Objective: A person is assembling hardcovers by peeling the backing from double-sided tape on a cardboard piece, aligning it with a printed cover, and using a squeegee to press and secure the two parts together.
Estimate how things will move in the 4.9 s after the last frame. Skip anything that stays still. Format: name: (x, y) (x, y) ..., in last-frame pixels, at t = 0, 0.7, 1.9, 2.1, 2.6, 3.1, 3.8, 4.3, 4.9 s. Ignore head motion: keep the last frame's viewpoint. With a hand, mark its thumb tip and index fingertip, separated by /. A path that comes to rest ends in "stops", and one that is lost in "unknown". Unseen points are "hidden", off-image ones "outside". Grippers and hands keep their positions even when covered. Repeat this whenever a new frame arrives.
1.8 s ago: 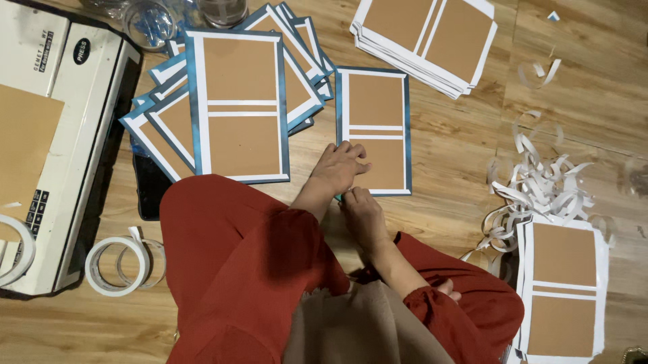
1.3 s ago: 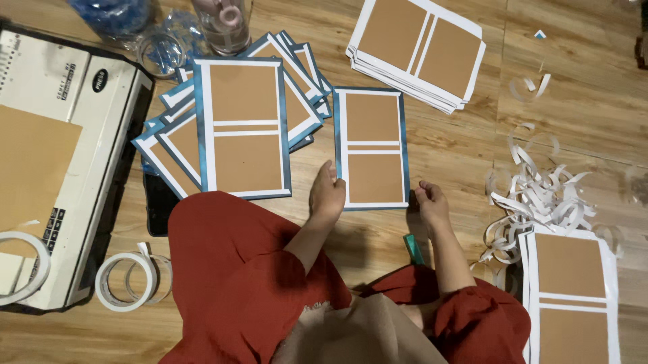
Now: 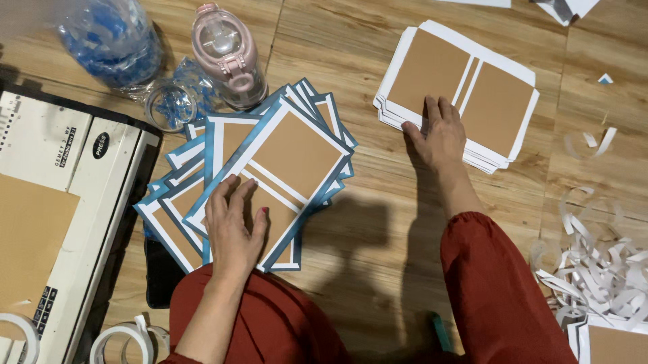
cardboard book cover with paper flaps: (466, 86) (466, 107) (414, 244) (413, 246) (412, 241) (412, 249) (400, 249) stops
left hand: (261, 209)/(249, 180) (260, 207)/(257, 184) (377, 263)/(377, 253) (379, 275)/(375, 255) (383, 262)/(376, 253) (357, 243)/(360, 238) (340, 263)/(347, 244) (340, 253)/(344, 244) (340, 252)/(345, 244)
right hand: (405, 123)/(429, 97) (431, 138)/(434, 141) (419, 274)/(418, 264) (416, 279)/(416, 273) (432, 271)/(450, 256) (433, 269)/(434, 254) (342, 276)/(345, 274) (339, 273)/(346, 276) (361, 271)/(366, 273)

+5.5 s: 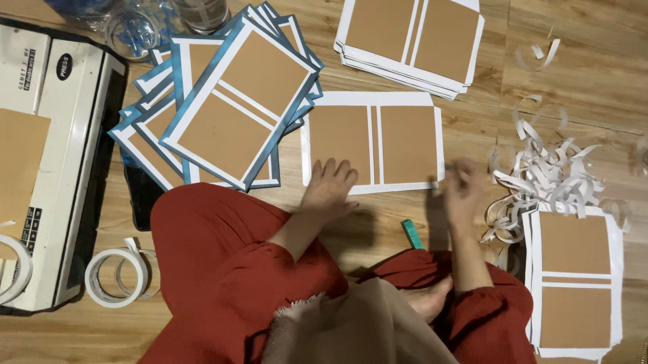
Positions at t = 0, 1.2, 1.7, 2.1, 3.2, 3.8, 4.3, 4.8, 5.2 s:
cardboard book cover with paper flaps: (375, 144) (374, 139) (374, 139) (373, 137) (374, 137) (373, 138) (372, 145) (382, 172) (398, 152)
small green squeegee: (412, 235) (412, 235) (412, 235) (399, 186) (316, 180) (309, 182) (467, 180) (477, 194) (477, 194)
left hand: (351, 203)/(348, 170) (374, 221)/(382, 181) (354, 184)/(360, 153) (344, 170)/(360, 153) (330, 155)/(352, 154) (324, 154)/(346, 155) (347, 198)/(348, 162) (356, 244)/(364, 214) (348, 184)/(362, 153)
right hand: (452, 183)/(459, 169) (386, 212)/(397, 174) (408, 203)/(440, 190) (396, 195)/(404, 185) (321, 189)/(331, 186) (315, 191)/(325, 186) (454, 179)/(471, 182) (396, 187)/(411, 186) (434, 135)/(448, 109)

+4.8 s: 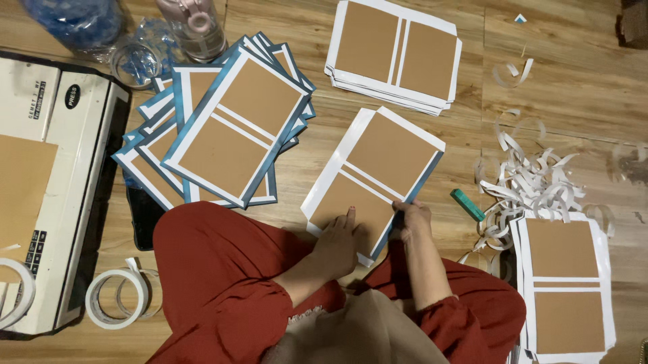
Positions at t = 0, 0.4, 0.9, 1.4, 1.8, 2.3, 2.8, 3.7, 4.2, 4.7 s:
cardboard book cover with paper flaps: (375, 184) (388, 165) (383, 154) (379, 156) (380, 154) (380, 154) (382, 156) (374, 162) (370, 166) (368, 167)
left hand: (353, 254)/(360, 225) (343, 197)/(354, 167) (348, 194)/(337, 162) (335, 189)/(336, 151) (334, 188)/(336, 150) (335, 187)/(337, 150) (334, 185)/(338, 148) (311, 177)/(333, 149) (349, 221)/(353, 180) (342, 186)/(341, 180)
right hand: (389, 198)/(404, 196) (421, 148)/(432, 124) (360, 207)/(361, 203) (343, 208)/(344, 209) (341, 209)/(345, 207) (360, 206)/(363, 204) (341, 205)/(343, 203) (560, 199)/(559, 200) (429, 175)/(440, 189) (416, 190)/(440, 180)

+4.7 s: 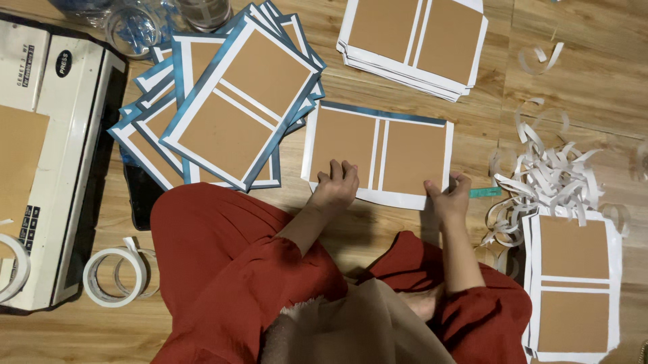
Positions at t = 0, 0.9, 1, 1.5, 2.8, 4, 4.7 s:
cardboard book cover with paper flaps: (379, 155) (377, 146) (378, 145) (378, 142) (379, 143) (378, 144) (394, 177)
small green squeegee: (484, 192) (484, 192) (484, 192) (484, 192) (435, 177) hidden hidden
left hand: (350, 173)/(350, 167) (367, 186)/(376, 162) (370, 211)/(384, 174) (367, 207)/(372, 160) (331, 166)/(343, 144) (329, 169)/(343, 150) (340, 180)/(358, 146)
right hand: (427, 181)/(454, 171) (389, 184)/(397, 173) (389, 184)/(397, 172) (371, 207)/(390, 168) (429, 182)/(440, 179) (459, 186)/(475, 181) (416, 167)/(418, 162)

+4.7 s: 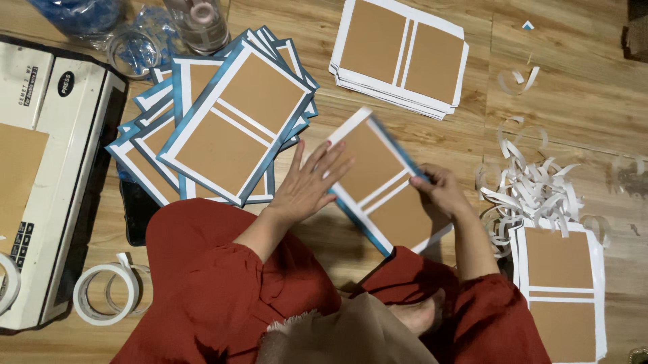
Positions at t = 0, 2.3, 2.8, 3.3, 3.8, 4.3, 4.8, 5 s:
cardboard book cover with paper flaps: (385, 190) (369, 149) (366, 149) (359, 151) (356, 147) (357, 146) (355, 148) (355, 142)
small green squeegee: hidden (472, 217) (472, 217) (472, 217) (472, 217) (465, 207) (367, 211) (383, 199)
white tape backing strip: hidden (494, 170) (435, 214) stops
left hand: (333, 193)/(350, 161) (342, 204)/(348, 173) (344, 211)/(342, 176) (345, 206)/(344, 208) (347, 212)/(347, 194) (348, 202)/(364, 190) (348, 202)/(365, 183) (350, 200)/(365, 185)
right hand: (406, 180)/(407, 175) (554, 186)/(554, 189) (400, 188)/(407, 197) (366, 222)/(383, 192) (373, 212)/(380, 198) (459, 206)/(476, 199) (370, 218)/(378, 212) (380, 213)/(388, 209)

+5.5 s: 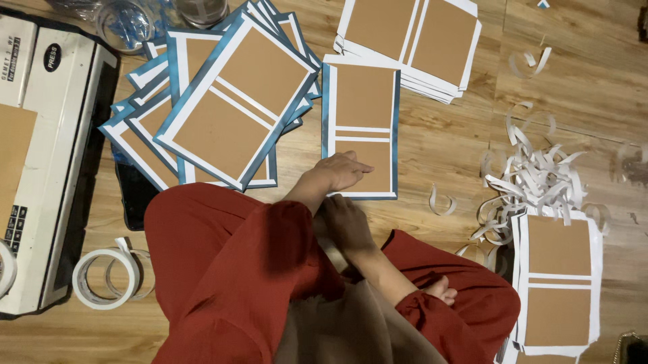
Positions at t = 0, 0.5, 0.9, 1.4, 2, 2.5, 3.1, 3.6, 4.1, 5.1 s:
cardboard book cover with paper flaps: (360, 131) (362, 128) (361, 133) (379, 147) (373, 128) (369, 126) (369, 125) (368, 126) (369, 125) (359, 133)
small green squeegee: (369, 187) (350, 189) (456, 202) stops
white tape backing strip: hidden hidden hidden hidden (367, 193) (389, 193) (391, 191) (375, 194) (414, 180) hidden
left hand: (360, 171)/(370, 171) (363, 164)/(371, 167) (337, 169)/(318, 140) (361, 150)/(360, 131) (378, 154)/(399, 123) (342, 181)/(351, 147) (340, 180)/(349, 147) (339, 180)/(349, 149) (339, 180)/(350, 147) (346, 191)/(347, 190)
right hand: (328, 213)/(330, 207) (350, 202)/(358, 198) (417, 205)/(424, 179) (405, 193)/(418, 160) (394, 182)/(411, 166) (346, 196)/(347, 197) (346, 198)/(347, 196) (352, 197)/(354, 192) (436, 171)/(435, 170) (383, 192)/(396, 177)

